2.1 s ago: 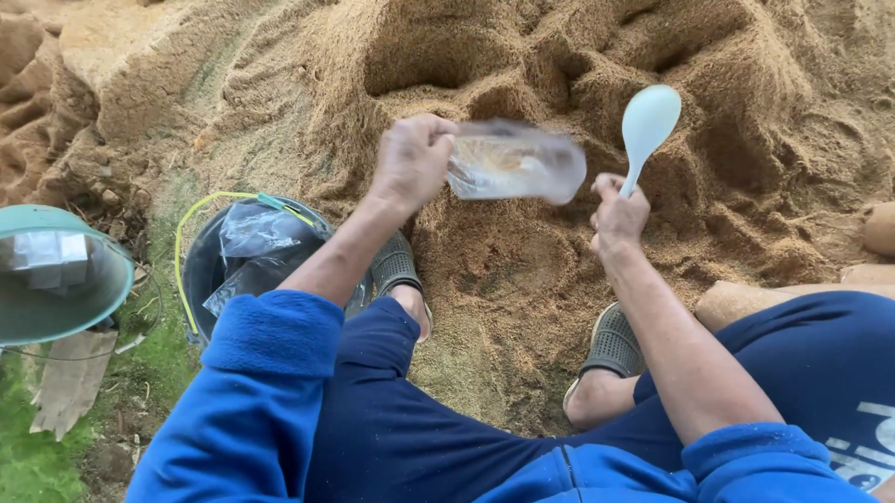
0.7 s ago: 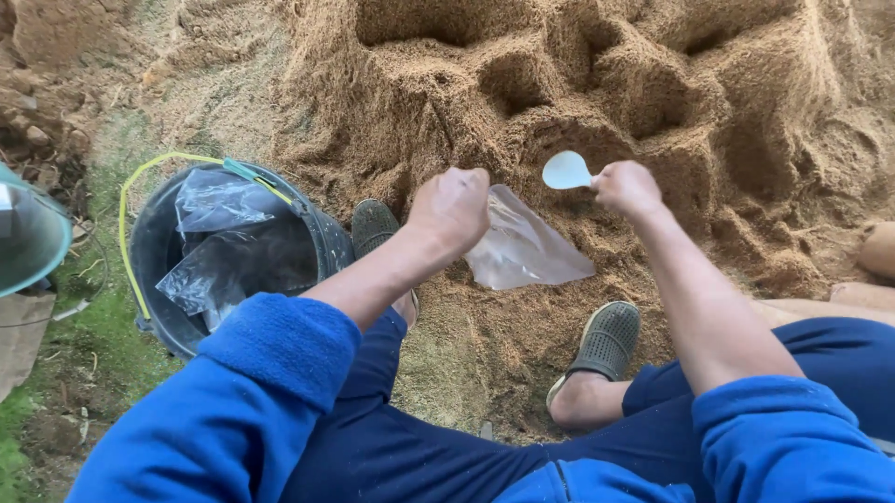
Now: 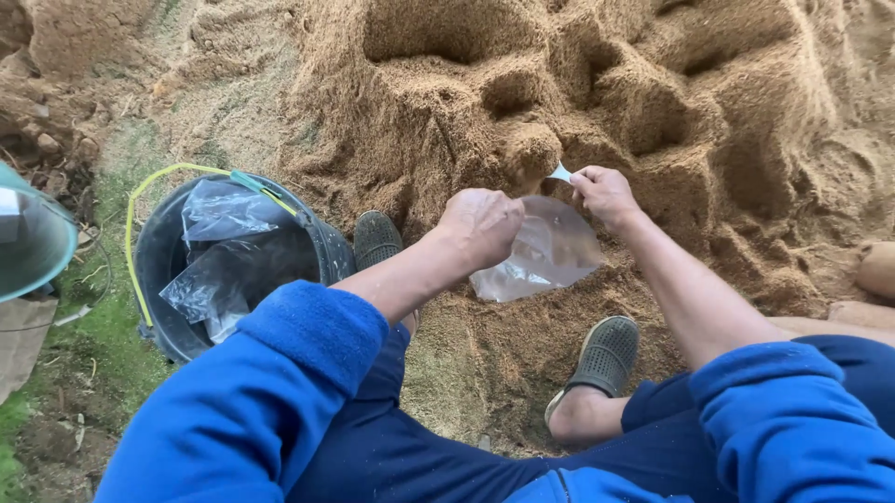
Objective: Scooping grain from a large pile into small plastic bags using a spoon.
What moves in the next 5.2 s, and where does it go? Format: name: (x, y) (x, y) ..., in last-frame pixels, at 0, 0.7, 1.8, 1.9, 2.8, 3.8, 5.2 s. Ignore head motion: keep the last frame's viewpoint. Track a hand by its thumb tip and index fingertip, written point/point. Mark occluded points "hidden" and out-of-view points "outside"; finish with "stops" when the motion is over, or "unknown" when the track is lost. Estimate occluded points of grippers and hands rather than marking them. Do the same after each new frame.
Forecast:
clear plastic bag: (538, 253) (523, 264) (525, 248) (529, 244) (565, 265) (530, 277) (540, 256)
white plastic spoon: (557, 172) (596, 187) (610, 186) (639, 146) (566, 178) (574, 227) (553, 189)
left hand: (499, 232)/(501, 226) (500, 223)/(526, 190) (492, 237)/(508, 216) (490, 236)/(497, 235) (514, 244)/(523, 253) (525, 243)/(530, 235) (498, 255)/(512, 251)
right hand: (574, 181)/(571, 190) (644, 202)/(634, 209) (682, 197)/(669, 198) (702, 172)/(693, 174) (578, 186)/(572, 175) (626, 233)/(615, 230) (561, 197)/(556, 188)

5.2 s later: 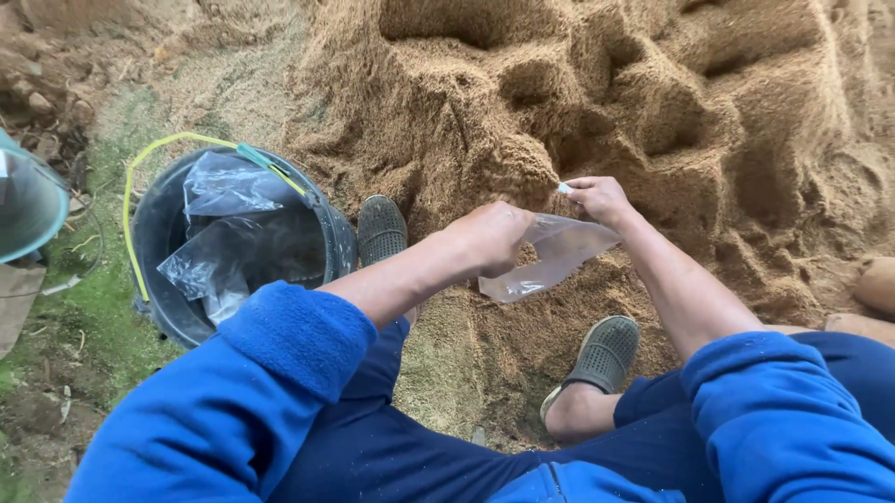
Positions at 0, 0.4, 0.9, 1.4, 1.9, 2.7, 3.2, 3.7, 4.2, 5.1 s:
clear plastic bag: (548, 254) (537, 258) (532, 264) (530, 259) (530, 273) (545, 279) (587, 280) (581, 278) (591, 271) (576, 253)
white plastic spoon: (559, 186) (606, 163) (608, 223) (566, 214) (575, 246) (587, 252) (687, 153) (672, 148) (578, 175) (654, 210)
left hand: (506, 251)/(519, 248) (510, 249)/(518, 237) (513, 241)/(510, 231) (510, 244)/(506, 229) (508, 251)/(505, 245) (513, 273)/(505, 267) (536, 259)/(529, 257) (528, 270)/(526, 277) (547, 254)/(546, 264) (529, 236)/(539, 221)
right hand: (567, 195)/(563, 185) (629, 178)/(623, 163) (647, 244)/(634, 227) (620, 234)/(613, 232) (619, 240)/(610, 244) (644, 245)/(613, 240) (744, 176)/(733, 178) (697, 178)/(687, 170) (584, 185)/(580, 175) (703, 216)/(684, 205)

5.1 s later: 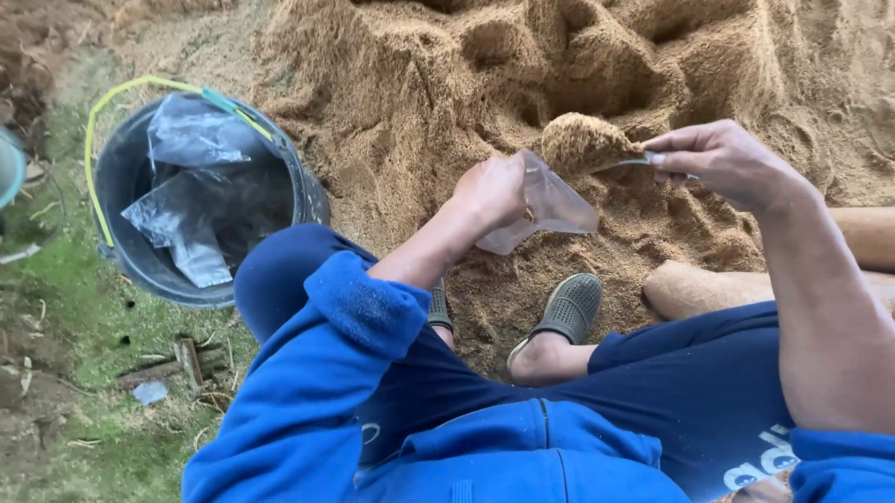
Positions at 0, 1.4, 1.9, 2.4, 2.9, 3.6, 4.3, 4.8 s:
clear plastic bag: (545, 205) (540, 224) (533, 197) (535, 198) (532, 196) (539, 217) (537, 203) (530, 177)
white plastic spoon: (615, 158) (551, 213) (593, 176) (577, 161) (518, 148) (608, 136) (600, 158) (581, 112)
left hand: (501, 189)/(511, 177) (504, 232)/(497, 228) (512, 224)/(502, 229) (503, 219)/(502, 229) (500, 206)/(505, 211) (496, 204)/(522, 210) (504, 201)/(511, 195) (504, 201)/(500, 194)
right hand: (658, 161)/(641, 152) (593, 212)/(586, 206) (641, 148)/(638, 172) (598, 178)/(604, 187) (521, 153)/(521, 158) (644, 149)/(631, 150) (663, 154)/(657, 160) (602, 137)/(599, 130)

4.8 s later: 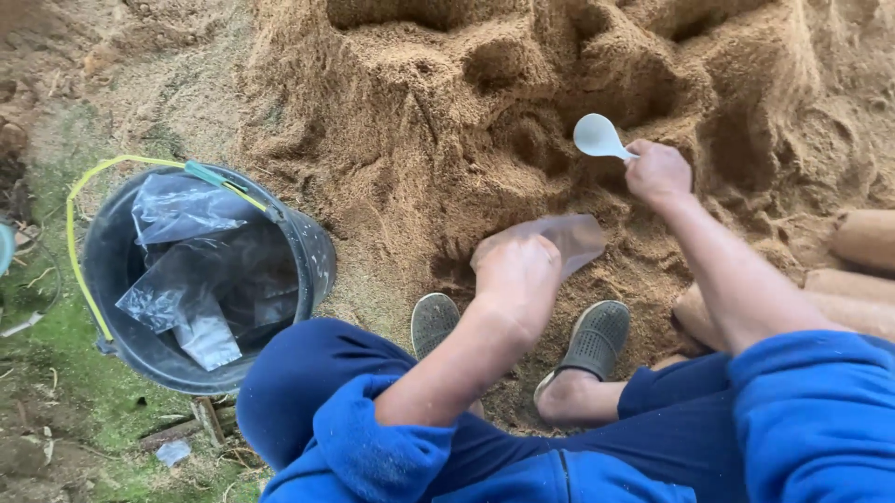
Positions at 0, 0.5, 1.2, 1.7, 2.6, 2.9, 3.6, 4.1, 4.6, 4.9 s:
clear plastic bag: (562, 243) (565, 247) (565, 279) (549, 297) (556, 261) (529, 250) (567, 273) (554, 281) stops
white plastic spoon: (601, 138) (541, 164) (647, 202) (618, 264) (607, 207) (543, 196) (570, 177) (630, 235) (578, 256) (600, 239)
left hand: (535, 271)/(529, 262) (534, 261)/(529, 252) (529, 259)/(535, 256) (542, 260)/(539, 252) (536, 292)/(533, 300) (533, 289)/(538, 297) (529, 267)/(522, 272) (528, 256)/(530, 256) (541, 261)/(517, 252) (527, 264)/(524, 243)
right hand: (627, 165)/(623, 156) (547, 174)/(543, 165) (684, 215)/(667, 207) (653, 271)/(646, 267) (638, 227)/(640, 221) (558, 211)/(558, 204) (593, 189)/(591, 181) (676, 249)/(660, 242) (621, 260)/(630, 271) (675, 235)/(673, 241)

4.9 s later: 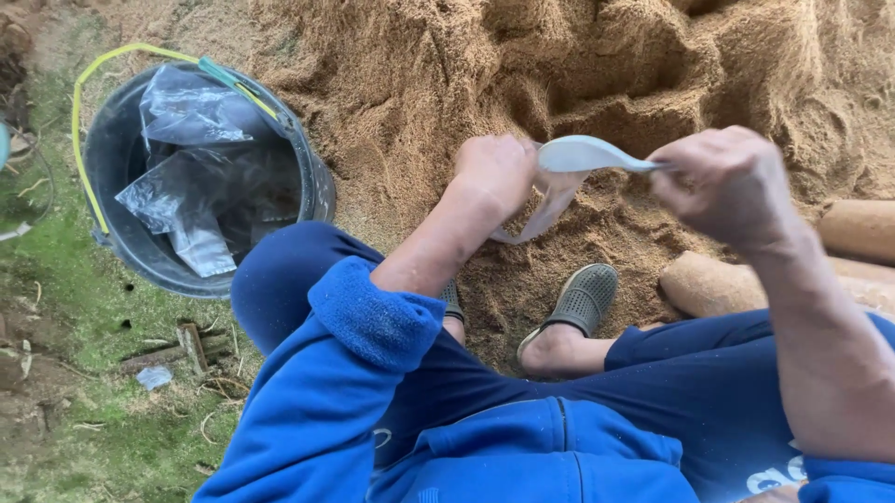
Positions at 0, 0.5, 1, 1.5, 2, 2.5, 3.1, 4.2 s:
clear plastic bag: (543, 200) (544, 191) (552, 188) (555, 187) (550, 191) (532, 214) (558, 172) (547, 179)
white plastic spoon: (590, 155) (704, 113) (628, 131) (553, 135) (624, 102) (586, 184) (615, 120) (538, 101)
left hand: (516, 180)/(515, 162) (511, 179)/(503, 177) (516, 172)/(511, 174) (515, 179)/(512, 180) (513, 174)/(500, 178) (517, 183)/(501, 174) (526, 195)/(503, 200) (514, 186)/(513, 200)
right hand: (663, 152)/(660, 160) (709, 154)/(710, 146) (624, 157)/(631, 140) (564, 148)/(561, 135) (657, 114)/(641, 108) (625, 195)/(613, 189) (669, 140)/(661, 141) (552, 110)/(554, 110)

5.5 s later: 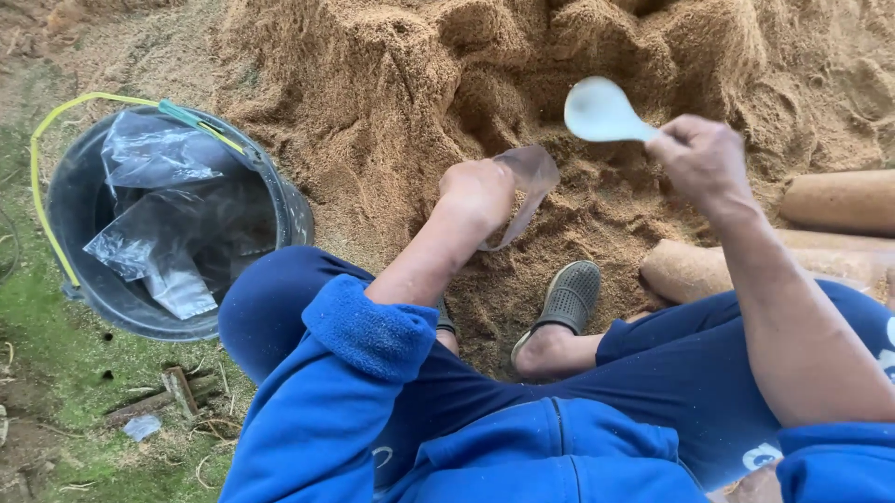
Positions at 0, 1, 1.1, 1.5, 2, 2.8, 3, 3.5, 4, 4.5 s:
clear plastic bag: (524, 190) (525, 112) (527, 115) (543, 139) (543, 204) (531, 207) (529, 196) (531, 189) (536, 192) (530, 197)
white plastic spoon: (608, 115) (535, 145) (530, 147) (511, 154) (596, 108) (564, 160) (610, 102) (577, 123) (513, 131) (557, 108)
left hand: (486, 198)/(481, 195) (484, 155)/(498, 161) (479, 148)/(494, 156) (501, 177)/(503, 189) (504, 205)/(499, 205) (498, 186)/(494, 188) (494, 188)/(488, 190) (495, 179)/(487, 187) (500, 175)/(495, 184) (495, 171)/(494, 182)
right hand: (656, 144)/(654, 153) (495, 232)/(501, 233) (493, 222)/(499, 223) (513, 176)/(517, 171) (620, 122)/(624, 124) (630, 166)/(638, 176) (656, 137)/(655, 132) (600, 148)/(600, 146) (517, 140)/(517, 135) (576, 120)/(575, 113)

